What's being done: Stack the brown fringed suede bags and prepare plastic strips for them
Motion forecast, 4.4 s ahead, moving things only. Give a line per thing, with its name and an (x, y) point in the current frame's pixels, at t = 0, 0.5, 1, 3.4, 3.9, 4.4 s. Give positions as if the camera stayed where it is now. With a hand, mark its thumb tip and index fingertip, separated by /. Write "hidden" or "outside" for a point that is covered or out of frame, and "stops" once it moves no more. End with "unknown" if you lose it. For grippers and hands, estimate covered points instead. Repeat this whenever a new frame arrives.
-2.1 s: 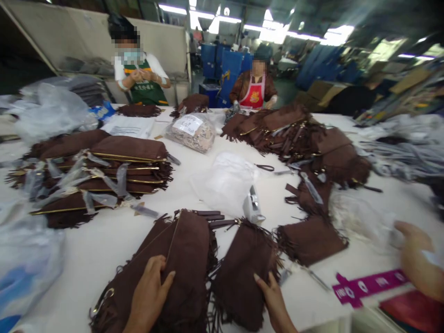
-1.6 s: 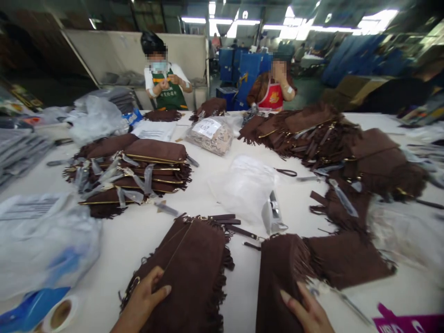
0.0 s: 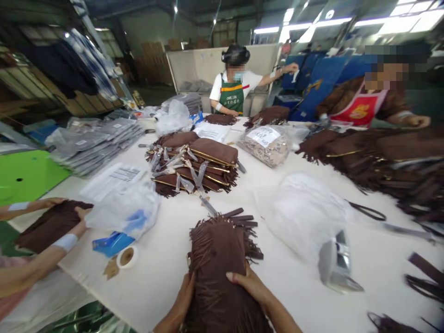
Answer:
stack of brown fringed suede bags: (221, 273) (221, 283) (211, 284) (235, 268) (232, 279) (233, 286)
right hand: (233, 275)/(233, 256) (237, 283)/(227, 261) (217, 259)/(202, 244) (256, 244)/(252, 236) (284, 246)/(282, 249) outside

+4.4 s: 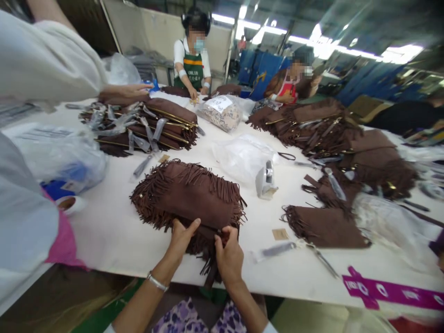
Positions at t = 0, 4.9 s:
stack of brown fringed suede bags: (191, 203) (183, 218)
right hand: (220, 238)/(225, 233) (192, 197)/(195, 182)

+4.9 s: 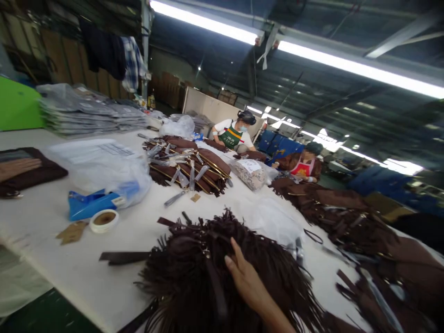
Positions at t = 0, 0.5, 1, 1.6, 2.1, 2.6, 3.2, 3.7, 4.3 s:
stack of brown fringed suede bags: (219, 282) (213, 283) (214, 282) (220, 295) (224, 295) (223, 301) (219, 288) (224, 297) (235, 280)
right hand: (235, 260)/(236, 240) (229, 263)/(229, 247) (239, 263)/(229, 240) (245, 268)/(238, 252) (242, 292)/(231, 269) (244, 283)/(234, 261) (232, 288)/(232, 263) (250, 256)/(250, 243) (271, 248)/(269, 242)

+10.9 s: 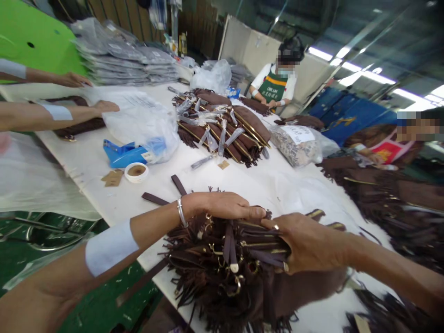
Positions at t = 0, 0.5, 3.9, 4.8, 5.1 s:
stack of brown fringed suede bags: (253, 268) hidden (267, 257) (283, 293) (281, 329)
left hand: (267, 215)/(247, 225) outside (206, 256)/(209, 257) (203, 269)/(223, 252) (201, 253)/(204, 234)
right hand: (280, 258)/(267, 242) outside (239, 260)/(241, 239) (275, 308)/(268, 284) (254, 269)/(252, 243)

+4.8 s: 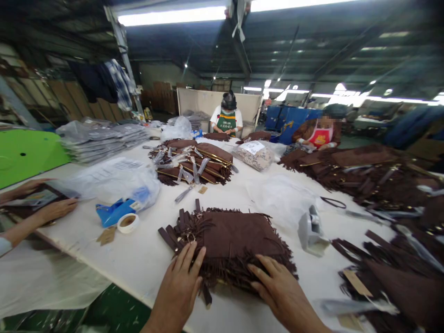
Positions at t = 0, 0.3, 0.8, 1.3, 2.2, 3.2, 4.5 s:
stack of brown fringed suede bags: (232, 245) (225, 257) (205, 262) (202, 265) (202, 261) (202, 261) (236, 253)
brown fringed suede bag: (236, 233) (237, 240) (234, 241) (249, 262) (252, 264) (288, 274) hidden
left hand: (196, 271)/(206, 249) (187, 253)/(187, 240) (192, 245)/(195, 237) (205, 263)/(217, 249) (226, 309)/(228, 279) (231, 264)/(250, 282) (225, 263)/(219, 231)
right hand: (257, 278)/(248, 262) (231, 252)/(225, 234) (253, 264)/(239, 258) (273, 291)/(259, 287) (287, 281)/(275, 260) (285, 221)/(285, 218) (242, 254)/(237, 247)

